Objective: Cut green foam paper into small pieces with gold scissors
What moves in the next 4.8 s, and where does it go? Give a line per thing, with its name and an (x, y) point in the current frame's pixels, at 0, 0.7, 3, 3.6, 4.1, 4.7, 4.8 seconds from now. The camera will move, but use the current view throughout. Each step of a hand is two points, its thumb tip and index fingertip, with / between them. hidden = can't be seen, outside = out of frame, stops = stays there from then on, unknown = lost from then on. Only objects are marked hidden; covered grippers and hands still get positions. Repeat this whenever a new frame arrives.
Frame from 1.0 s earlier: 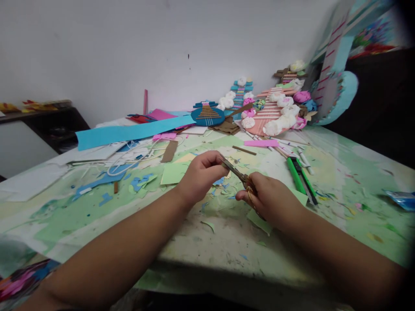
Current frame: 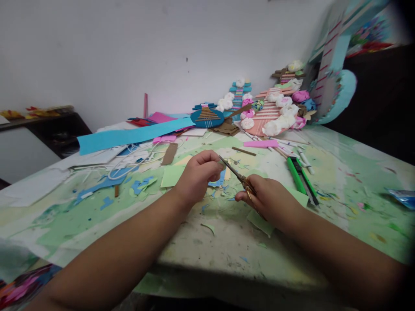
gold scissors: (243, 180) (259, 169) (306, 150) (257, 150) (244, 158) (235, 171) (232, 176)
long green foam sheet: (263, 222) (263, 222) (255, 164) (206, 156) (206, 149) (200, 141) (195, 142)
left hand: (222, 168)/(215, 169) (222, 154)/(221, 157) (244, 167)/(241, 167) (226, 165)/(226, 165) (212, 161)/(208, 160) (201, 153)/(202, 153) (193, 151)/(193, 152)
right hand: (235, 192)/(249, 193) (245, 181)/(258, 180) (281, 151)/(285, 155) (235, 156)/(246, 155) (227, 166)/(234, 168) (223, 175)/(233, 182) (221, 180)/(236, 187)

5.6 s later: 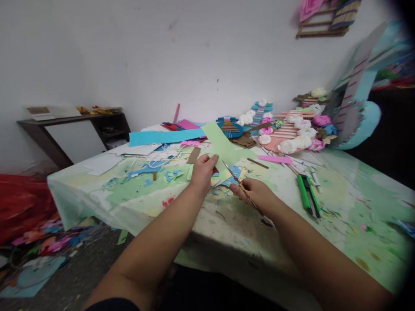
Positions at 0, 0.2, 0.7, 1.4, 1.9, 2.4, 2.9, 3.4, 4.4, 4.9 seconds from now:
gold scissors: (240, 184) (248, 176) (267, 169) (264, 168) (241, 176) (235, 179) (232, 180) (235, 179) stops
long green foam sheet: (222, 145) (219, 141) (242, 158) (234, 155) (220, 150) (225, 151) (221, 149) (225, 151) (233, 155) (236, 154)
left hand: (218, 155)/(217, 159) (217, 156)/(219, 157) (223, 166)/(230, 156) (225, 157)/(227, 161) (215, 153)/(216, 158) (218, 153)/(219, 161) (217, 155)/(214, 168) (219, 155)/(218, 165) (225, 160)/(226, 168) (226, 159)/(227, 168)
right hand: (231, 189)/(242, 195) (238, 178)/(245, 189) (267, 159)/(257, 168) (248, 172)/(254, 171) (237, 178)/(241, 191) (232, 181)/(234, 197) (227, 186)/(235, 199) (228, 184)/(232, 194) stops

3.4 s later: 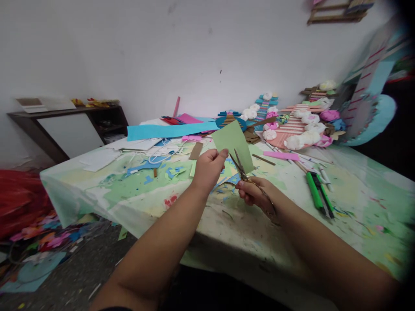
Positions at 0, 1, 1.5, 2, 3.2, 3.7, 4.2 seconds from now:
long green foam sheet: (233, 145) (243, 150) (246, 149) (244, 151) (251, 153) stops
left hand: (227, 150)/(226, 161) (235, 156)/(235, 164) (235, 155)/(235, 164) (235, 155)/(236, 164) (244, 161)/(240, 171) stops

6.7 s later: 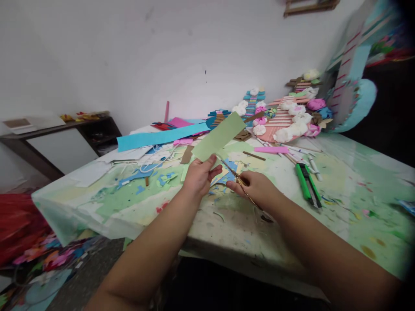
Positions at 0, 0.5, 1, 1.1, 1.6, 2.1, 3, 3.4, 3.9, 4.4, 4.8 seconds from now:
long green foam sheet: (219, 137) (214, 138) (212, 143) (210, 146) (208, 143) (211, 141) (211, 139) (198, 142) (203, 129) (213, 133) (210, 134)
left hand: (218, 155)/(214, 154) (217, 155)/(215, 154) (219, 157)/(220, 154) (219, 157)/(220, 154) (218, 156)/(219, 152) (218, 156)/(218, 152) (216, 155)/(216, 152) (204, 148)/(206, 153) (212, 152)/(209, 158) (216, 157)/(216, 161) (214, 155)/(212, 164)
right hand: (228, 184)/(242, 187) (228, 183)/(244, 185) (227, 182)/(241, 188) (227, 182)/(240, 189) (227, 184)/(239, 189) (226, 184)/(238, 189) (227, 184)/(240, 190) (231, 180)/(245, 185) (230, 180)/(247, 184) (229, 182)/(243, 183) (230, 181)/(243, 179)

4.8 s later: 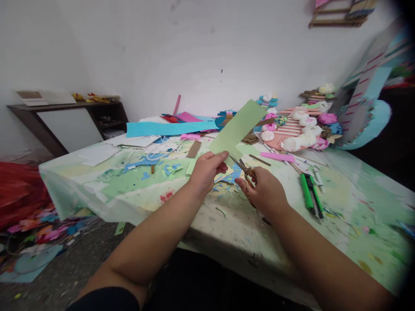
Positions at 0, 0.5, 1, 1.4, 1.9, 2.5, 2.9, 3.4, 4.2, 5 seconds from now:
gold scissors: (246, 172) (246, 173) (243, 175) (242, 175) (242, 175) (272, 163) (273, 167) (266, 176) (281, 186) (281, 186)
long green foam sheet: (237, 128) (238, 134) (241, 134) (241, 135) (240, 135) (228, 145) (202, 161) stops
left hand: (227, 152)/(223, 161) (230, 154)/(226, 163) (231, 155)/(228, 163) (230, 154)/(229, 163) (230, 154)/(225, 165) (218, 152)/(212, 160) (200, 156)/(194, 144) (227, 181)/(227, 177) (235, 170)/(234, 176) (240, 179)/(239, 181)
right hand: (237, 180)/(250, 180) (236, 181)/(249, 183) (235, 181)/(247, 189) (234, 182)/(247, 190) (234, 183)/(247, 190) (261, 166)/(264, 177) (261, 169)/(272, 174) (259, 180)/(266, 180) (244, 177)/(240, 169) (242, 183)/(235, 179)

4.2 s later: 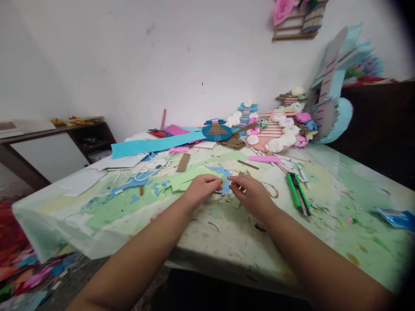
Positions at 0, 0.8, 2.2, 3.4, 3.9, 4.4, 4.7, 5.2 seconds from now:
left hand: (222, 180)/(223, 186) (227, 188)/(228, 190) (223, 183)/(219, 185) (227, 187)/(227, 188) (227, 188)/(228, 190) (229, 185)/(228, 190) (229, 185)/(228, 193) (229, 179)/(229, 180)
right hand: (232, 185)/(227, 178) (230, 192)/(223, 189) (227, 184)/(229, 184) (230, 187)/(231, 188) (230, 186)/(232, 185) (230, 184)/(232, 188) (231, 182)/(233, 189) (233, 177)/(230, 179)

